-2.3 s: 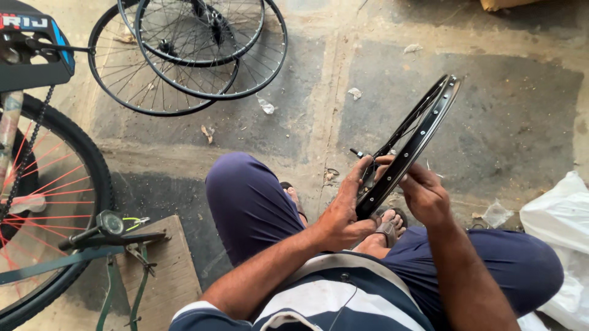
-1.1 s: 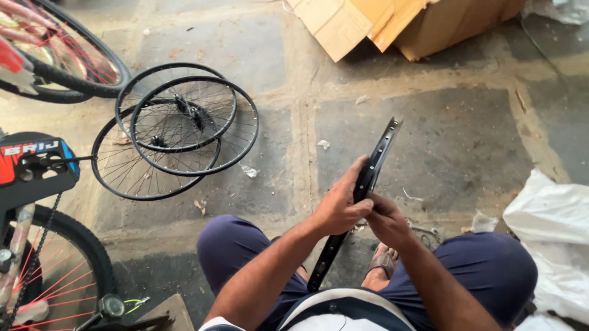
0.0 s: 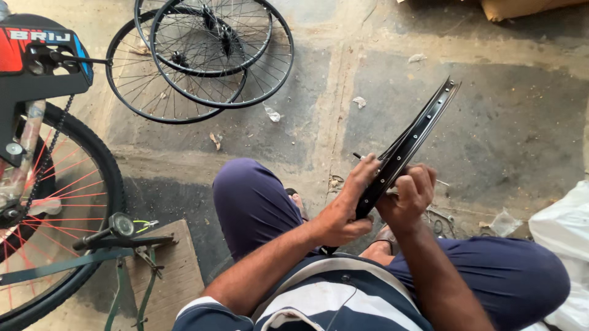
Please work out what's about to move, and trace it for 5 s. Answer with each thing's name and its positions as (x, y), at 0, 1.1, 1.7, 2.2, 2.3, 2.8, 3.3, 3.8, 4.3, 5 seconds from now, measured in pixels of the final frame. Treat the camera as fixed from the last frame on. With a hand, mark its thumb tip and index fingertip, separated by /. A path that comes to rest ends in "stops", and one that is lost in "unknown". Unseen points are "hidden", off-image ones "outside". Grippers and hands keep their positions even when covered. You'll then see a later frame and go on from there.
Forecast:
black spoked bicycle wheel: (394, 164) (383, 171) (381, 168) (387, 166) (387, 168) (388, 169) (373, 172) (380, 167) (397, 168) (378, 173)
left hand: (364, 221)/(376, 161) (371, 209)/(372, 151) (371, 208)/(370, 149) (376, 211)/(375, 150) (377, 210)/(373, 151) (375, 214)/(369, 152) (400, 159)/(392, 103) (372, 197)/(374, 146) (365, 225)/(378, 173) (350, 217)/(348, 161)
right hand: (375, 175)/(391, 179) (391, 169)/(383, 158) (389, 170)/(387, 162) (380, 165)/(401, 169) (386, 173)/(397, 167) (384, 182)/(385, 163) (379, 160)/(371, 155) (369, 187)/(361, 177) (391, 186)/(384, 174) (359, 194)/(366, 170)

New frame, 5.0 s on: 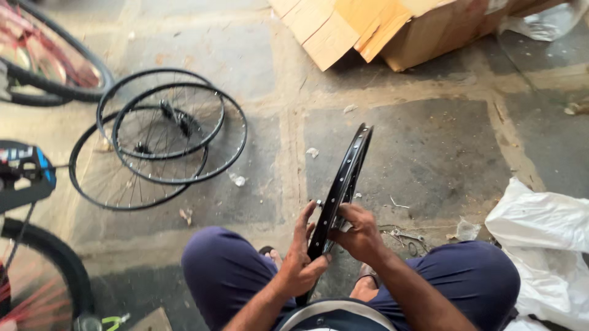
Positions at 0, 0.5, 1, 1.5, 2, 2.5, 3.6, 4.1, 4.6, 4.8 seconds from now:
black spoked bicycle wheel: (338, 210) (337, 208) (341, 205) (345, 197) (347, 198) (339, 203) (344, 204) (345, 199) (340, 204) (344, 200)
left hand: (323, 258)/(309, 205) (320, 256)/(305, 205) (332, 259)/(315, 206) (341, 257)/(320, 202) (341, 257)/(324, 203) (343, 218)/(330, 166) (336, 257)/(319, 205) (343, 256)/(323, 202) (351, 227)/(330, 171) (353, 245)/(324, 189)
right hand: (327, 233)/(327, 210) (322, 225)/(330, 217) (333, 236)/(326, 214) (345, 224)/(340, 213) (328, 220)/(350, 215) (360, 208)/(357, 200) (346, 217)/(342, 207) (334, 212)/(352, 213) (355, 214)/(346, 205) (352, 210)/(340, 198)

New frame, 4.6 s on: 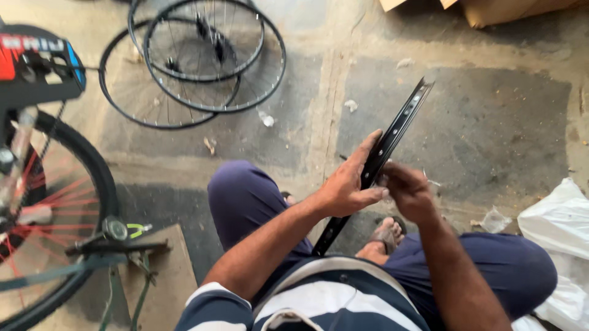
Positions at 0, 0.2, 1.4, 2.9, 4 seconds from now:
small metal spoke wrench: hidden hidden (394, 186) hidden (399, 163)
left hand: (382, 193)/(374, 130) (380, 212)/(362, 148) (383, 213)/(363, 154) (365, 209)/(359, 157) (380, 170)/(381, 158)
right hand: (384, 181)/(378, 169) (385, 176)/(374, 161) (376, 181)/(392, 178) (375, 176)/(372, 158) (392, 145)/(386, 146)

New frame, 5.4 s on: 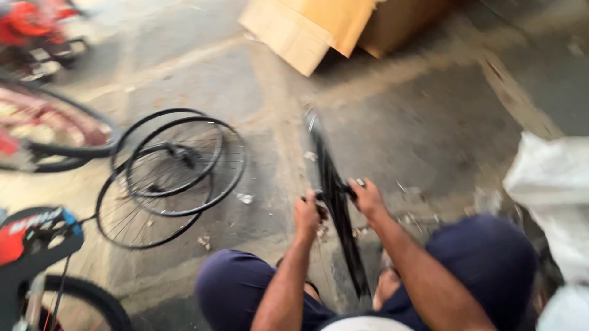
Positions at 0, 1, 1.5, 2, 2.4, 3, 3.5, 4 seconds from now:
black spoked bicycle wheel: (335, 198) (340, 194) (338, 201) (334, 180) (366, 195) (388, 160) (453, 147) outside
small metal spoke wrench: (360, 183) (366, 186) (362, 192) (367, 193) (372, 194) (380, 196) (422, 175) hidden
left hand: (311, 184)/(316, 195) (318, 183)/(319, 196) (318, 186)/(319, 199) (349, 198)/(328, 162) (379, 247)/(382, 208) (347, 241)/(329, 193) (357, 224)/(342, 175) (323, 221)/(315, 209)
right hand: (345, 170)/(347, 182) (349, 171)/(348, 181) (347, 178)/(346, 188) (335, 173)/(330, 197) (347, 174)/(338, 186) (379, 169)/(364, 175) (433, 149)/(420, 145) outside

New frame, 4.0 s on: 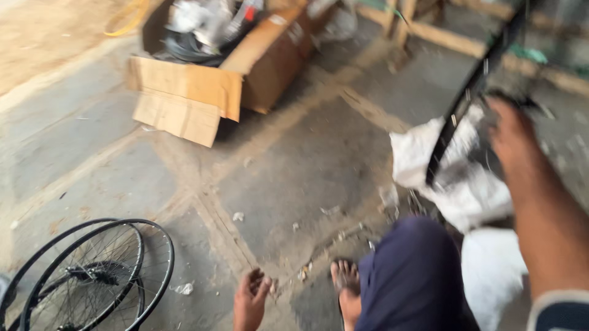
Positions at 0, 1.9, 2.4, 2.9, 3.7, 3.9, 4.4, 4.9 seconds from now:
black spoked bicycle wheel: (483, 87) hidden hidden hidden (463, 195) stops
black spoked bicycle wheel: (99, 278) (99, 278) (99, 278) (99, 282) (132, 248) (165, 246) (225, 246) (243, 252)
left hand: (269, 274)/(259, 265) (168, 317)/(159, 306) (121, 326)/outside (114, 317)/(127, 319) (106, 272)/(93, 274) (130, 257)/(123, 263) (184, 248)/(186, 255) (225, 275)/(236, 272)
right hand: (475, 95)/(484, 90) (372, 191)/(381, 184) unknown

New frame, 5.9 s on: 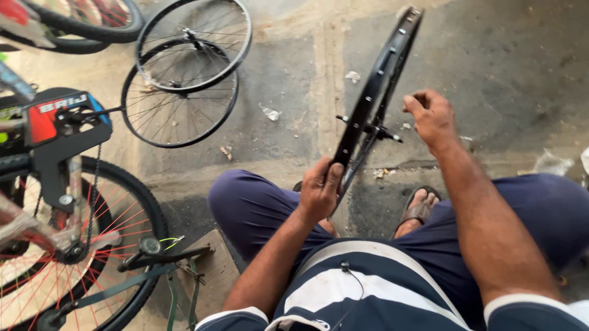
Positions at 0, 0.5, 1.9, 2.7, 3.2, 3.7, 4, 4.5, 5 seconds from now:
black spoked bicycle wheel: (371, 124) (368, 129) (390, 143) (380, 142) (379, 135) (380, 134) (376, 137) (373, 150) (378, 154)
left hand: (339, 165)/(341, 174) (370, 189)/(352, 182) (369, 186)/(368, 135) (385, 178)/(364, 122) unknown
right hand: (405, 91)/(402, 93) (398, 91)/(393, 106) (417, 79)/(394, 114) (373, 120)/(381, 123) (376, 122)/(384, 123) (376, 122)/(386, 120) (374, 128)/(374, 122) (408, 81)/(387, 109) (423, 76)/(404, 96)

